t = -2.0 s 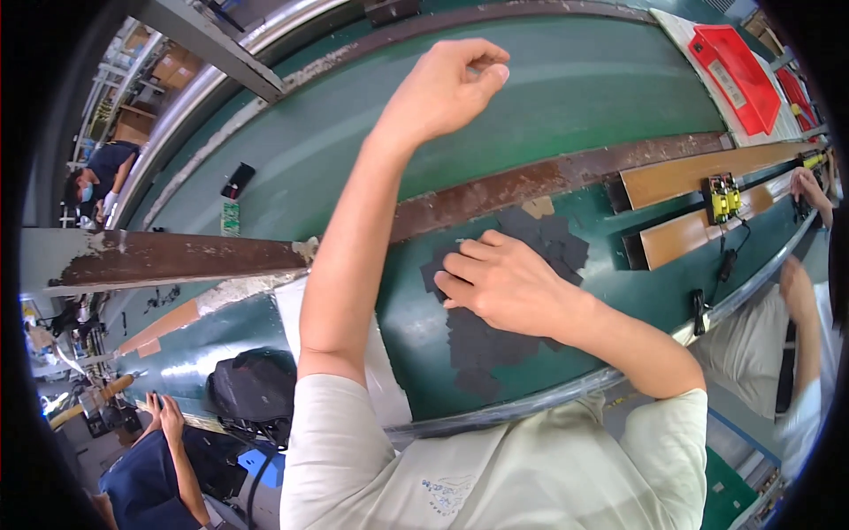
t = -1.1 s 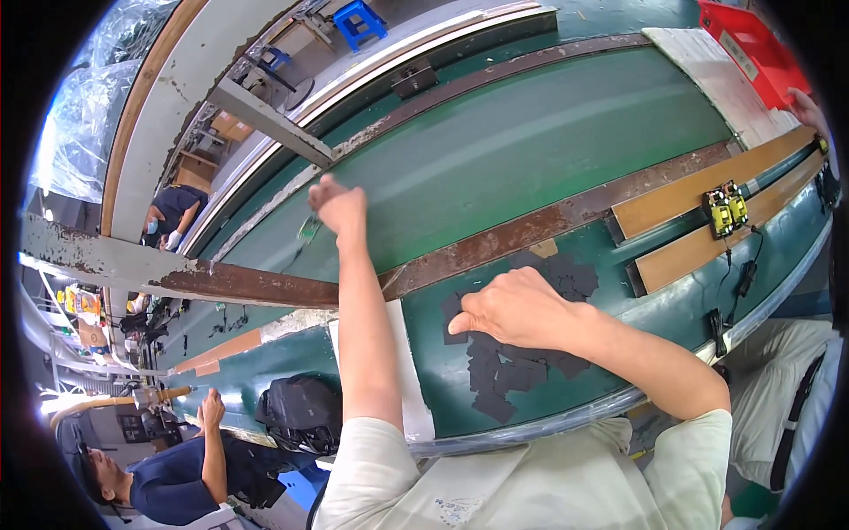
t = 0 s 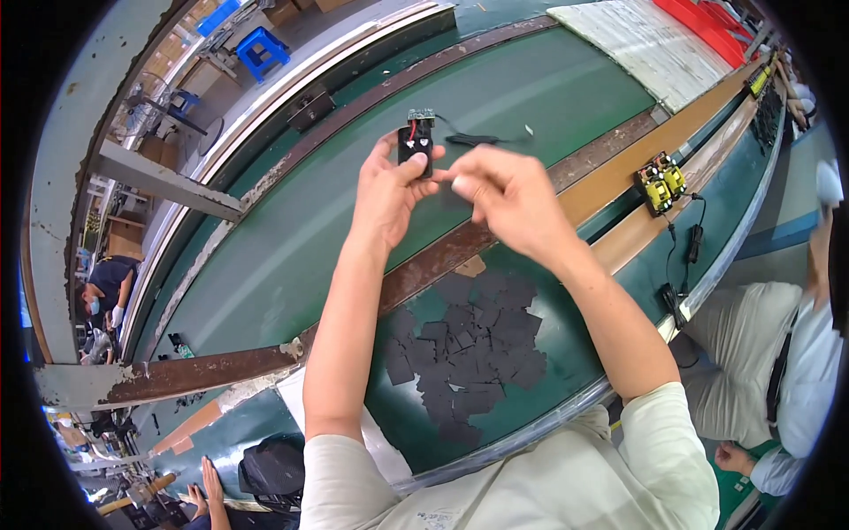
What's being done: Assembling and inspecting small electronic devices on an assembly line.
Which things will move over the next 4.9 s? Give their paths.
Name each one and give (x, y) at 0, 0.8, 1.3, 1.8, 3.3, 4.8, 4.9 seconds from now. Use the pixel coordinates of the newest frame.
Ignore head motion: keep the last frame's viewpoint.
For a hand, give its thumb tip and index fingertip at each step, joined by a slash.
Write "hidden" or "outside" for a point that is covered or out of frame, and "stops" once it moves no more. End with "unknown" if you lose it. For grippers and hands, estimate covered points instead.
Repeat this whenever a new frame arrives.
black adapter case with wired circuit board: (417, 143) (518, 177) (520, 168) (508, 154) (522, 139) (678, 181) (682, 166)
black adapter with yellow components: (653, 188) (653, 188) (653, 188) (653, 188) (653, 188) (687, 173) (691, 160)
black adapter with yellow components: (669, 176) (669, 176) (669, 176) (669, 176) (669, 176) (699, 168) (703, 155)
left hand: (418, 153)/(414, 133) (495, 194)/(494, 176) (465, 158)/(465, 145) (443, 151)/(445, 128) (468, 150)/(463, 124) (511, 236)/(513, 213) (510, 236)/(512, 213)
right hand: (452, 182)/(455, 185) (502, 124)/(502, 141) (490, 134)/(479, 174) (461, 169)/(467, 185) (474, 155)/(475, 109) (633, 215)/(644, 203) (652, 190)/(659, 187)

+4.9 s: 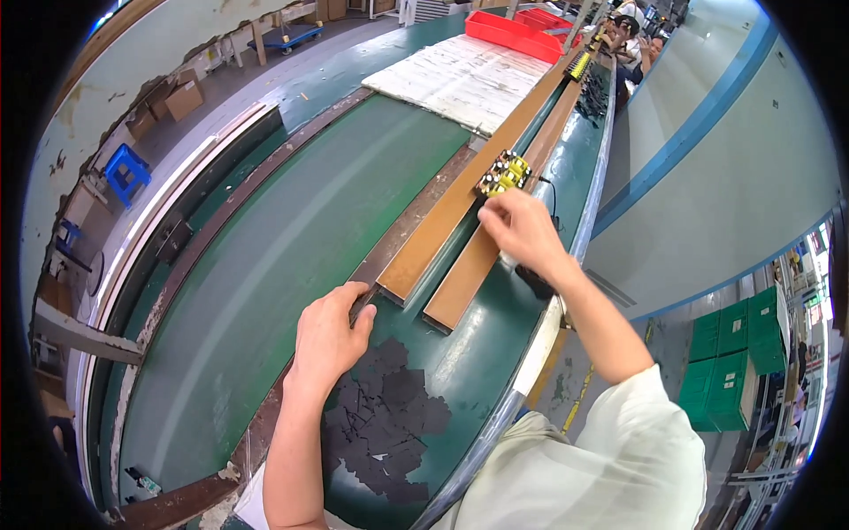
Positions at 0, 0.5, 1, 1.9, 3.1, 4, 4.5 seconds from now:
black adapter case with wired circuit board: (492, 185) (570, 96) (570, 96) (570, 96) hidden hidden hidden
black adapter with yellow components: (503, 175) (575, 90) (575, 90) (575, 90) hidden hidden hidden
black adapter with yellow components: (513, 166) (578, 84) (578, 84) (578, 84) hidden hidden hidden
left hand: (368, 309)/(363, 288) (370, 311)/(365, 290) (362, 330)/(358, 317) (356, 341)/(351, 328) (390, 371)/(384, 336) (338, 316)/(356, 324) (316, 310)/(329, 334)
right hand: (485, 215)/(492, 208) (436, 158)/(438, 136) (306, 350)/(310, 326) (301, 356)/(315, 329) (337, 323)/(353, 315) (360, 301)/(360, 298) (364, 303)/(362, 297)

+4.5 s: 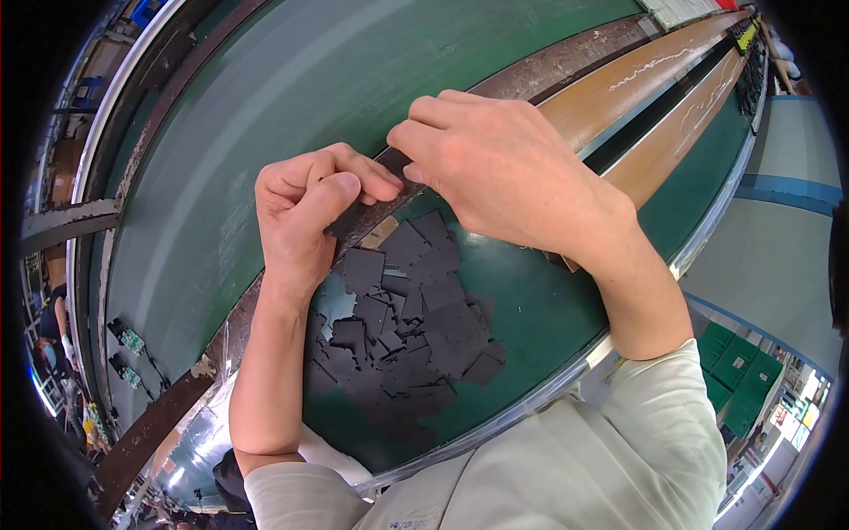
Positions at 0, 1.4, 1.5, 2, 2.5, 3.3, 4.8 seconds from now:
small black insulating sheet: hidden hidden hidden (397, 159) (419, 126) hidden hidden
left hand: (344, 168)/(359, 212) (370, 147)/(379, 185) (371, 146)/(382, 180) (379, 149)/(396, 176) (367, 147)/(399, 172) (364, 143)/(392, 172) (369, 143)/(391, 161)
right hand: (432, 167)/(431, 158) (429, 173)/(387, 154) (433, 165)/(382, 147) (443, 155)/(389, 140) (465, 131)/(441, 119) (468, 195)/(474, 194) (428, 292)/(429, 260)

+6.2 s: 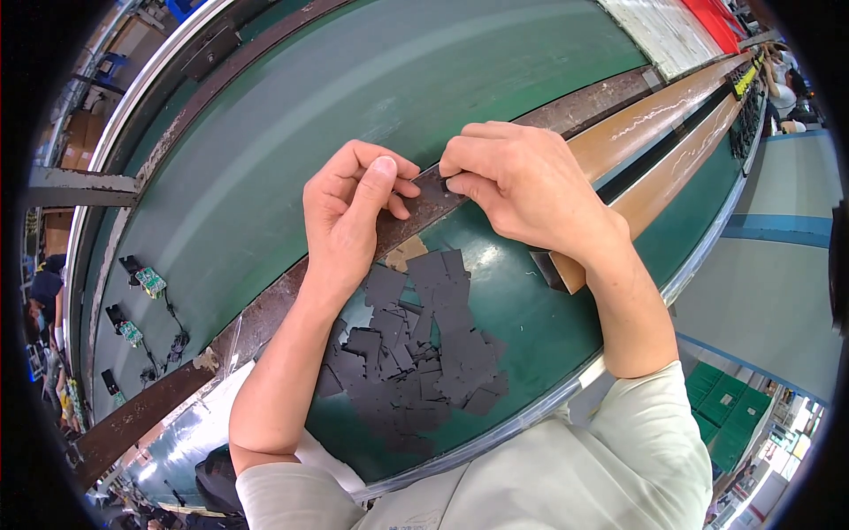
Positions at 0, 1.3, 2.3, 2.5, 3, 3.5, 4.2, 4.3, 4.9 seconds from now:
small black insulating sheet: (450, 184) (443, 182) (422, 178) (422, 174) (420, 182) (426, 170) hidden hidden hidden
right hand: (463, 177)/(461, 169) (462, 177)/(463, 171) (449, 181)/(443, 176) (449, 176)/(443, 171) (445, 184)/(445, 181) (452, 173)/(450, 170) (447, 179)/(445, 171) (443, 183)/(443, 176) (429, 209)/(428, 200)

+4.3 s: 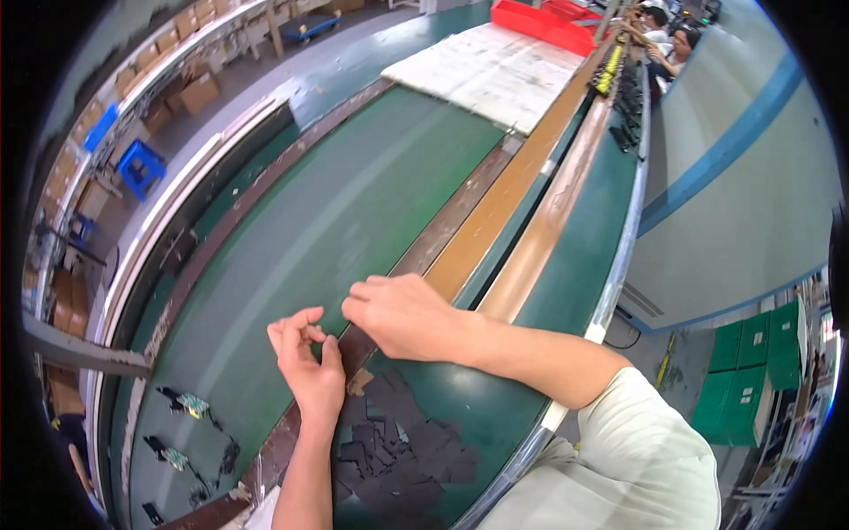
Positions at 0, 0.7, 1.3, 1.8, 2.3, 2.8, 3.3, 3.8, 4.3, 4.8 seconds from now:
small black insulating sheet: hidden hidden hidden (331, 323) (334, 343) (336, 342) hidden hidden hidden hidden
left hand: (331, 344)/(320, 315) (329, 327)/(312, 318) (323, 328)/(326, 333) (346, 339)/(325, 311) (357, 341)/(335, 320) (356, 339)/(339, 330) (356, 338)/(345, 339) (350, 335)/(344, 336) (351, 335)/(345, 337) (342, 338)/(342, 333)
right hand: (370, 319)/(366, 314) (367, 339)/(363, 333) (356, 336)/(353, 328) (349, 325)/(343, 314) (353, 330)/(351, 321) (352, 336)/(351, 323) (348, 340)/(333, 326) (345, 337)/(339, 330) (347, 338)/(341, 329) (342, 343)/(336, 334)

